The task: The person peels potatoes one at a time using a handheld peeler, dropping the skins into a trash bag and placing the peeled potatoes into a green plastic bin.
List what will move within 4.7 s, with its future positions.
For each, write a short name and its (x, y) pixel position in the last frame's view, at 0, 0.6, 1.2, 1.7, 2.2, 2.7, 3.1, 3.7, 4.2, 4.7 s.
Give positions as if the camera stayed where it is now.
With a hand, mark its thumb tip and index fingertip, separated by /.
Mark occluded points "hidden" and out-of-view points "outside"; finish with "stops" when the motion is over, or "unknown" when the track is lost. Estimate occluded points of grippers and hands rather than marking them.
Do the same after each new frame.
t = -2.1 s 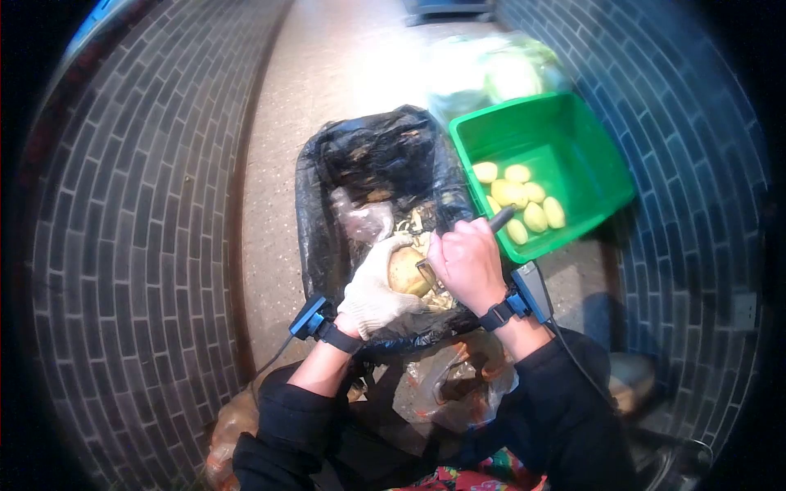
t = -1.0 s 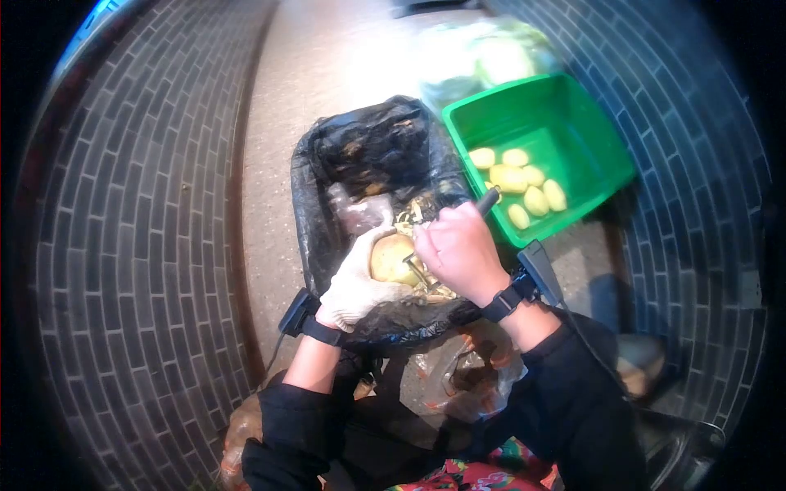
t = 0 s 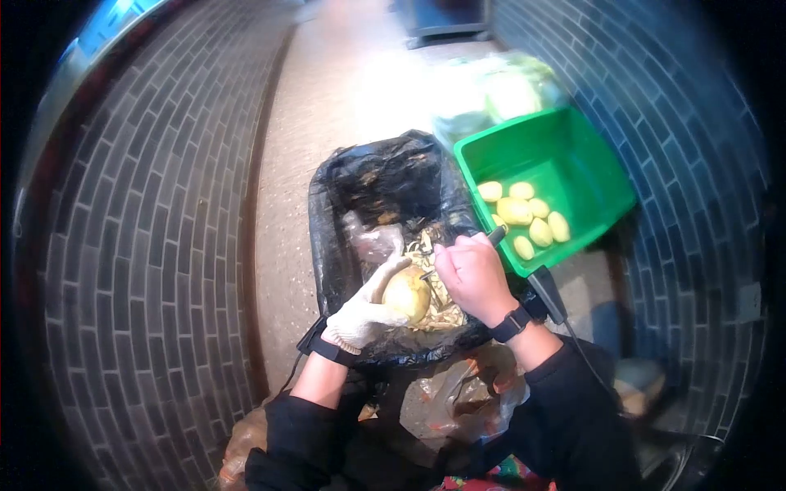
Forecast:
large yellow potato: (407, 295) (419, 307) (416, 310) (412, 310) (408, 299) (408, 297) (411, 302) (418, 302) (410, 295) (411, 293)
metal peeler with dark handle: (464, 260) (474, 253) (484, 252) (452, 277) (471, 260) (475, 253) (482, 250) (480, 246) (466, 264) (486, 244)
left hand: (408, 316)/(407, 258) (435, 340)/(431, 287) (428, 341)/(423, 277) (434, 331)/(421, 280) (420, 324)/(410, 269) (428, 326)/(411, 270) (429, 331)/(416, 273) (439, 334)/(423, 270) (430, 321)/(422, 266) (439, 317)/(410, 265)
right hand: (436, 251)/(447, 278) (444, 256)/(457, 271) (457, 241)/(468, 263) (415, 278)/(431, 296) (443, 251)/(456, 272) (441, 244)/(455, 269) (446, 243)/(458, 266) (442, 243)/(456, 265) (429, 254)/(443, 280) (446, 236)/(455, 259)

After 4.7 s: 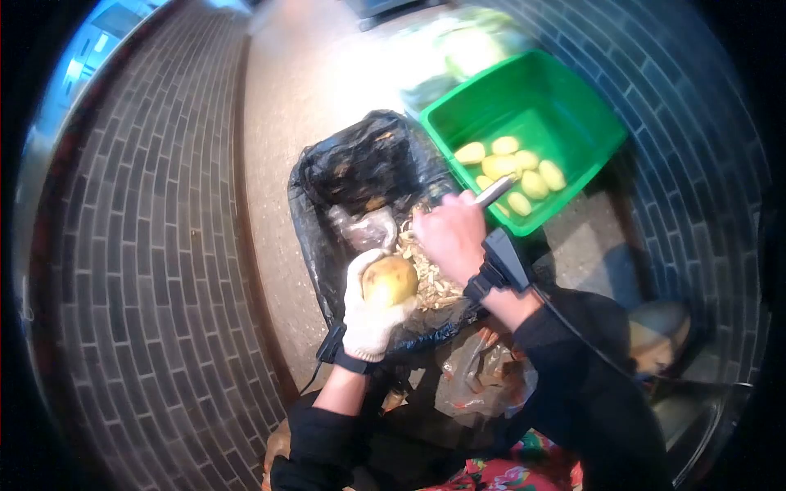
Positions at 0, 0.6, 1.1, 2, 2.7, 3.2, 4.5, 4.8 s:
metal peeler with dark handle: (461, 212) (436, 241) (440, 231) (443, 228) (426, 249) (462, 215) (429, 234) (453, 219)
left hand: (423, 301)/(383, 252) (420, 297)/(385, 244) (416, 298)/(388, 248) (421, 301)/(391, 253) (411, 298)/(387, 253) (414, 314)/(382, 253) (407, 304)/(373, 247) (408, 327)/(375, 251)
right hand: (415, 214)/(432, 236) (395, 229)/(414, 258) (400, 226)/(421, 250) (405, 229)/(426, 251) (384, 255)/(405, 272) (426, 212)/(444, 231) (394, 228)/(413, 255) (414, 211)/(436, 235)

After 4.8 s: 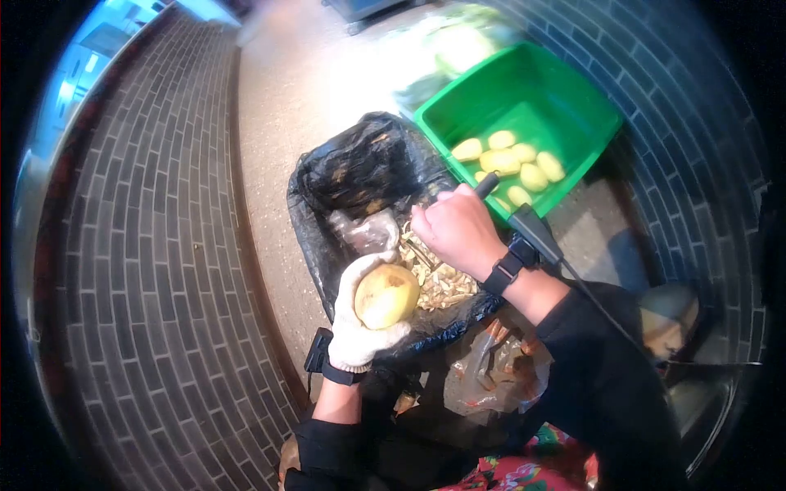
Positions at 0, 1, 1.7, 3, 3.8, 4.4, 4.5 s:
large yellow potato: (386, 296) (394, 291) (394, 291) (383, 280) (384, 289) (393, 296) (394, 297)
metal peeler with dark handle: (453, 217) (443, 232) (428, 251) (422, 241) (440, 227) (435, 235) (428, 245)
left hand: (414, 328)/(377, 254) (418, 326)/(389, 253) (422, 308)/(390, 263) (403, 301)/(379, 252) (408, 315)/(368, 254) (414, 327)/(376, 254) (416, 324)/(379, 253)
right hand: (414, 212)/(438, 235) (404, 233)/(424, 254) (389, 265)/(413, 274) (391, 230)/(418, 251) (401, 227)/(428, 247) (398, 240)/(425, 260) (392, 251)/(420, 268)

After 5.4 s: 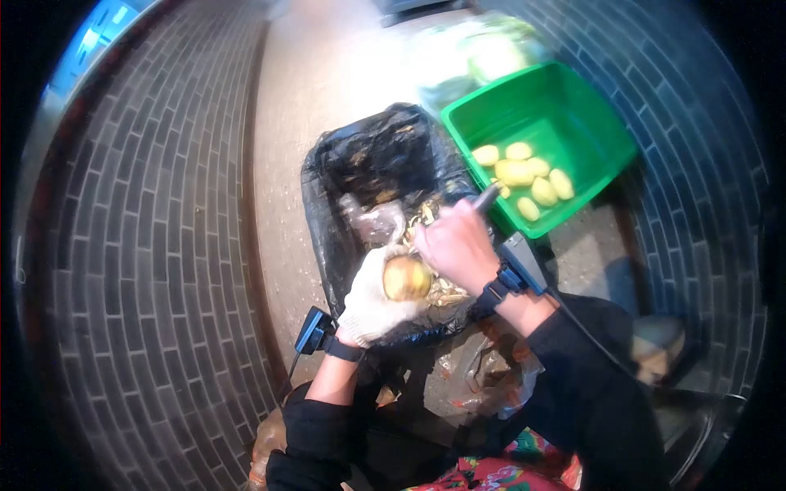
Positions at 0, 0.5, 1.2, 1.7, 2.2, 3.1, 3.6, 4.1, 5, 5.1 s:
large yellow potato: (407, 279) (401, 277) (404, 283) (409, 289) (407, 284) (395, 269) (395, 268) (405, 271) (402, 282) (397, 274)
metal peeler with dark handle: (456, 222) (444, 238) (441, 235) (464, 218) (441, 257) (448, 233) (456, 222) (450, 231) (473, 209) (464, 213)
left hand: (424, 308)/(405, 254) (430, 298)/(405, 253) (427, 307)/(409, 264) (428, 312)/(412, 267) (424, 304)/(409, 254) (427, 284)/(390, 245) (421, 281)/(385, 241) (423, 284)/(399, 244) (431, 293)/(395, 248) (427, 288)/(390, 246)
right hand: (419, 229)/(437, 245) (407, 248)/(431, 262) (407, 249)/(431, 261) (417, 241)/(439, 255) (412, 237)/(431, 258) (415, 227)/(429, 252) (420, 220)/(438, 246) (412, 232)/(430, 251) (435, 203)/(452, 227) (427, 207)/(445, 231)

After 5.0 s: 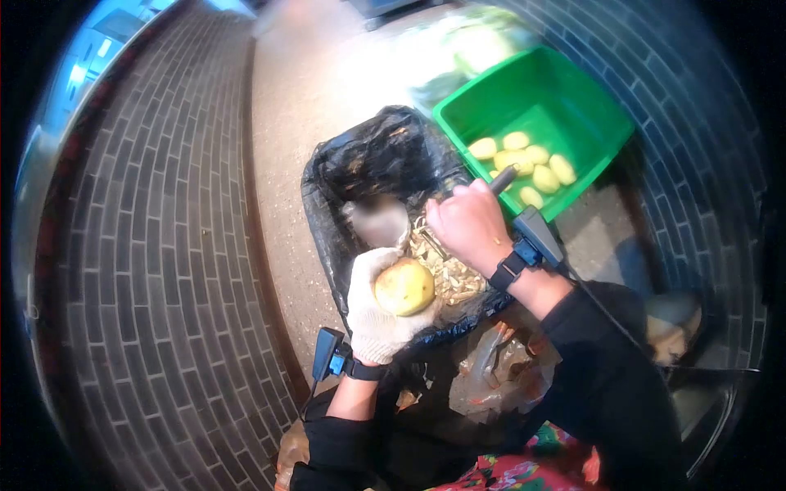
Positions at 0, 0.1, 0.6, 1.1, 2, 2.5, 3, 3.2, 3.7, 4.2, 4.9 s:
large yellow potato: (404, 287) (399, 279) (393, 282) (396, 271) (423, 278) (406, 296) (370, 285) (415, 349) (451, 338) (400, 277) (403, 279)
metal peeler with dark handle: (469, 206) (460, 211) (474, 205) (444, 226) (462, 224) (463, 242) (468, 246) (477, 250) (465, 249) (460, 237) (456, 253)
left hand: (435, 295)/(394, 254) (430, 291)/(389, 252) (432, 289)/(381, 250) (423, 299)/(380, 246) (449, 299)/(423, 254) (430, 327)/(419, 259) (403, 313)/(375, 249) (418, 397)/(453, 325) (450, 381)/(479, 322) (425, 308)/(410, 253) (414, 296)/(405, 255)
right hand: (430, 205)/(451, 226) (421, 210)/(443, 232) (431, 202)/(452, 226) (413, 216)/(437, 240) (422, 227)/(447, 242) (423, 243)/(438, 250) (433, 252)/(451, 253) (436, 280)/(442, 274) (434, 253)/(454, 257) (436, 242)/(451, 244) (433, 250)/(453, 263)

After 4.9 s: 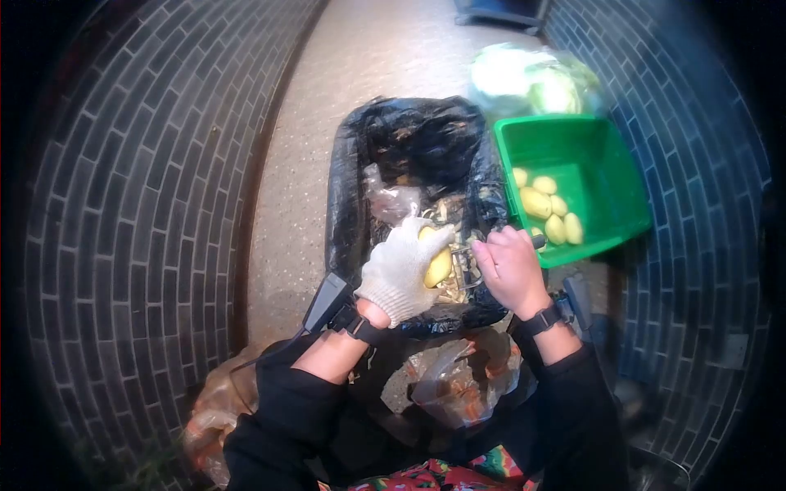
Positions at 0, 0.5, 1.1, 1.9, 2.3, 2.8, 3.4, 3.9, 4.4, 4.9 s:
large yellow potato: (435, 258) hidden hidden (442, 263) (434, 262) (444, 258) (445, 265) (441, 280) (461, 290) (458, 298)
metal peeler with dark handle: (494, 255) (429, 320) (426, 303) (498, 252) (491, 248) (484, 260) (505, 253) (488, 254) (507, 285) (506, 280)
left hand: (436, 279)/(449, 236) (450, 316)/(454, 291) (438, 301)/(445, 262) (457, 297)/(449, 234) (455, 293)/(436, 234) (453, 281)/(442, 233) (465, 299)/(450, 235) (450, 313)/(449, 254) (466, 309)/(471, 273) (468, 331)/(458, 275)
right hand: (476, 243)/(484, 263) (412, 357)/(394, 280) (409, 324)/(410, 278) (475, 237)/(482, 259) (469, 234)/(476, 253) (479, 231)/(477, 262) (484, 235)/(486, 257) (475, 236)/(477, 264) (502, 259)/(501, 290) (489, 266)/(493, 287)

